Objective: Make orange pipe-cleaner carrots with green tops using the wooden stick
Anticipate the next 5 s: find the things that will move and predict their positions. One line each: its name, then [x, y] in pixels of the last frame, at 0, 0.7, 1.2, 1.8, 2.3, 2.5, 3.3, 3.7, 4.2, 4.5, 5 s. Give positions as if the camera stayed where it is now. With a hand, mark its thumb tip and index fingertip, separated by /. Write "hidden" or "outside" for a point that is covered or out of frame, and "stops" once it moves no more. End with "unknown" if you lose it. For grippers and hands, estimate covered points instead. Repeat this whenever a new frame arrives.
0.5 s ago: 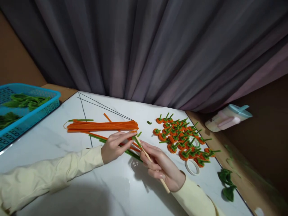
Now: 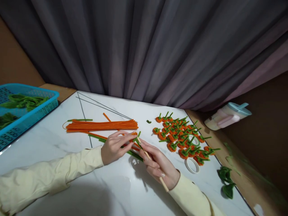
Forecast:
wooden stick: [152, 164] [149, 171] [152, 171] [150, 168] [151, 167] [150, 167] [142, 152] [144, 148] [151, 141] [153, 146] [151, 149]
orange pipe-cleaner carrot with green top: [135, 139] [135, 143] [135, 143] [134, 143] [135, 143] [134, 142] [134, 146] [136, 143] [137, 143] [138, 150] [137, 153]
left hand: [132, 142]/[137, 136] [133, 144]/[138, 141] [133, 146]/[140, 142] [133, 143]/[137, 139] [133, 143]/[136, 138] [133, 143]/[136, 138] [136, 148]/[138, 135] [136, 137]/[139, 134] [137, 142]/[137, 132] [137, 148]/[140, 133] [138, 153]/[136, 148]
right hand: [141, 144]/[136, 140] [137, 148]/[134, 141] [139, 149]/[136, 147] [141, 146]/[135, 143] [139, 145]/[133, 138] [138, 145]/[132, 139] [145, 156]/[135, 153] [144, 149]/[136, 149] [147, 141]/[141, 137] [142, 144]/[140, 147] [141, 150]/[142, 151]

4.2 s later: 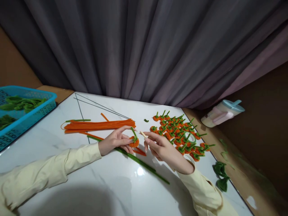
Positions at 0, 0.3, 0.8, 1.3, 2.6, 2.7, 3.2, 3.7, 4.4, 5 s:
wooden stick: [148, 139] [149, 143] [147, 146] [145, 149] [144, 150] [144, 150] [146, 152] [146, 154] [150, 152] [143, 145]
orange pipe-cleaner carrot with green top: [134, 141] [135, 147] [134, 150] [135, 153] [133, 150] [133, 151] [132, 150] [132, 147] [133, 142] [130, 143]
left hand: [134, 140]/[135, 130] [134, 146]/[138, 132] [135, 150]/[133, 146] [136, 151]/[135, 148] [131, 148]/[126, 155] [130, 149]/[126, 155] [129, 147]/[123, 154] [130, 147]/[126, 154] [132, 135]/[139, 141] [132, 135]/[135, 145]
right hand: [143, 139]/[138, 135] [139, 142]/[137, 144] [138, 147]/[139, 149] [141, 155]/[141, 158] [139, 151]/[139, 158] [139, 151]/[139, 158] [137, 148]/[138, 157] [136, 146]/[136, 154] [138, 141]/[138, 148] [142, 143]/[141, 156]

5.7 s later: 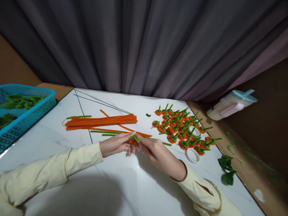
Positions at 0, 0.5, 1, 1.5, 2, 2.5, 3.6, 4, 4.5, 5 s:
wooden stick: [141, 144] [142, 143] [143, 141] [144, 145] hidden hidden hidden hidden [149, 157] [150, 157]
left hand: [136, 132]/[138, 143] [136, 135]/[140, 138] [136, 135]/[141, 133] [135, 139]/[139, 129] [135, 145]/[141, 134] [135, 145]/[142, 133] [133, 142]/[140, 135] [134, 142]/[139, 133] [134, 138]/[135, 135] [133, 137]/[136, 135]
right hand: [143, 145]/[131, 137] [149, 148]/[134, 134] [141, 140]/[134, 131] [141, 136]/[140, 135] [138, 145]/[138, 147] [140, 144]/[139, 143] [145, 150]/[137, 142] [141, 146]/[135, 139] [138, 137]/[140, 136] [139, 140]/[138, 135]

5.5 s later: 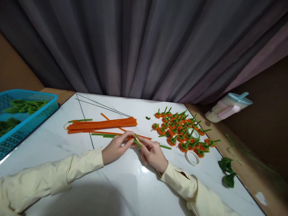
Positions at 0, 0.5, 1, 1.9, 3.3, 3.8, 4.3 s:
wooden stick: [148, 159] [139, 148] [139, 144] hidden [151, 160] [152, 160] [142, 148]
left hand: [134, 140]/[135, 138] [134, 141]/[136, 136] [133, 142]/[135, 144] [135, 146]/[137, 148] [136, 143]/[135, 140] [135, 143]/[140, 135] [136, 145]/[140, 137]
right hand: [138, 143]/[132, 138] [137, 147]/[131, 138] [137, 141]/[137, 145] [137, 140]/[139, 147] [140, 138]/[141, 146] [140, 137]/[139, 148] [138, 143]/[140, 151]

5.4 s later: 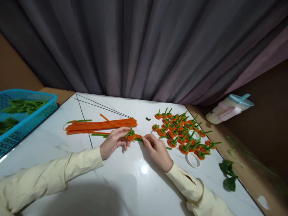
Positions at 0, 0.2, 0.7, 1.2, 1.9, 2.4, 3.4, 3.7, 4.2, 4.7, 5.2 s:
wooden stick: [141, 140] [141, 141] [140, 149] [141, 146] [141, 148] [142, 149] [140, 149] [140, 150] [140, 148] [141, 150] [143, 152]
orange pipe-cleaner carrot with green top: [130, 136] [131, 140] [133, 152] [135, 150] [137, 149] [136, 150] [136, 154] [135, 155] [136, 151] [135, 146] [136, 150]
left hand: [130, 132]/[133, 130] [131, 136]/[134, 138] [136, 145]/[137, 146] [138, 143]/[129, 151] [140, 149]/[138, 160] [137, 145]/[141, 144] [136, 147]/[133, 155] [136, 151]/[136, 157] [134, 147]/[130, 154] [133, 147]/[129, 154] [136, 154]/[128, 162]
right hand: [143, 138]/[143, 141] [145, 142]/[141, 139] [142, 153]/[135, 148] [143, 153]/[137, 145] [145, 153]/[139, 143] [145, 153]/[140, 147] [144, 158]/[139, 152] [144, 158]/[139, 152] [145, 156]/[138, 150] [142, 152]/[136, 151] [140, 152]/[139, 158]

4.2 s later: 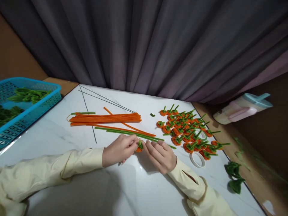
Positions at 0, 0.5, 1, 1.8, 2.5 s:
orange pipe-cleaner carrot with green top: [140, 146] [139, 142] [140, 146] [140, 151] [139, 141]
left hand: [138, 143]/[134, 149] [137, 143]/[132, 150] [139, 150]/[132, 157] [142, 147]/[135, 151] [136, 140]/[135, 144]
right hand: [149, 152]/[142, 146] [147, 149]/[141, 147] [144, 149]/[143, 154] [154, 146]/[143, 149] [150, 142]/[144, 139]

